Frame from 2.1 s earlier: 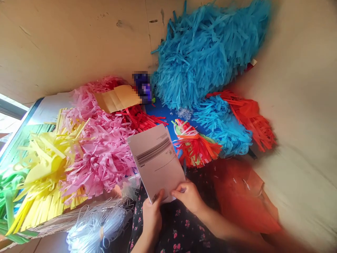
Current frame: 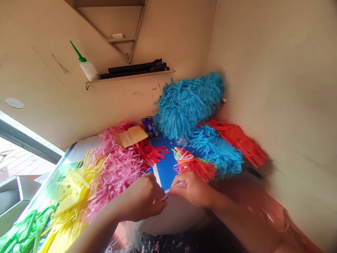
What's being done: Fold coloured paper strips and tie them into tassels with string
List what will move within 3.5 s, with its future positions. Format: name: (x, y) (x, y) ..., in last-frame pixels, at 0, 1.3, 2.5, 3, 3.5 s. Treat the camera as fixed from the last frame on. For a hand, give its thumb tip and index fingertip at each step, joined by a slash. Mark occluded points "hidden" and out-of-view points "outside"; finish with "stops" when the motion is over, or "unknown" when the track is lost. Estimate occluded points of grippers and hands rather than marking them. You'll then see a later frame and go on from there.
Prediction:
white folded printed card: (174, 214) (183, 205) (187, 207) (186, 197) (179, 197)
left hand: (163, 196)/(156, 205) (179, 194)/(181, 195) (176, 195)/(179, 194) (161, 191)/(159, 191) (154, 187)/(154, 187)
right hand: (169, 190)/(171, 190) (182, 189)/(176, 193) (175, 187)/(178, 195) (197, 171)/(196, 175) (190, 172)/(193, 180)

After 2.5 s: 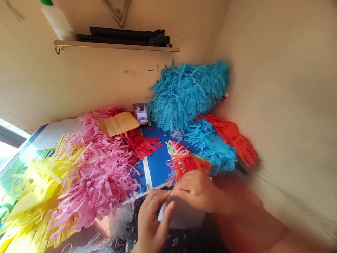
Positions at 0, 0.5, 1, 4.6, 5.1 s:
white folded printed card: (183, 215) (182, 201) (173, 202) hidden (181, 222)
tan paper sheet: (119, 124) (119, 124) (119, 124) (195, 194) (185, 188)
left hand: (170, 199)/(174, 198) (152, 196)/(149, 193) (144, 190)/(144, 187) unknown
right hand: (170, 192)/(173, 199) (196, 172)/(192, 175) (188, 173)/(189, 181) (211, 159)/(211, 166) (207, 160)/(218, 174)

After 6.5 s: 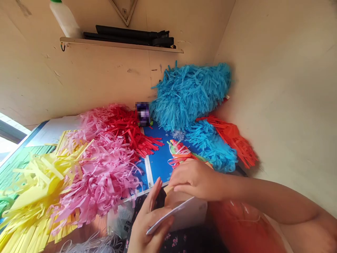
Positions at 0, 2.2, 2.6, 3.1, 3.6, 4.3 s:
white folded printed card: (183, 214) hidden (186, 221) (186, 220) (187, 214) (180, 203)
tan paper sheet: (174, 195) (182, 209) (170, 211) (168, 210) (168, 202) (166, 187)
right hand: (172, 189)/(167, 191) (185, 202)/(182, 198) (174, 208)/(174, 211) (170, 209)/(172, 209) (170, 203)/(173, 203) (170, 186)/(172, 186)

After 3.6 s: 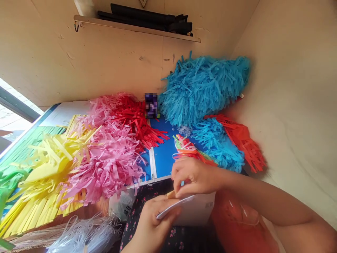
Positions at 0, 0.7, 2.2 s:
white folded printed card: (191, 209) (183, 197) (171, 187)
tan paper sheet: (172, 195) (171, 180) (190, 164)
left hand: (183, 207)/(185, 221) (175, 191)/(180, 188) (165, 184)/(162, 179)
right hand: (174, 196)/(178, 196) (175, 180)/(177, 180) (177, 178)/(178, 184)

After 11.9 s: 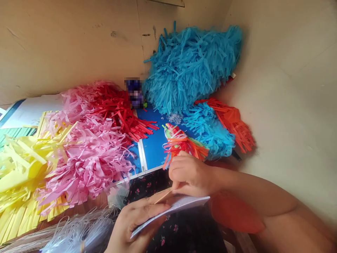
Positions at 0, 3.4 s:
tan paper sheet: (164, 195) (207, 109)
right hand: (168, 189)/(177, 189) (246, 102)/(242, 113)

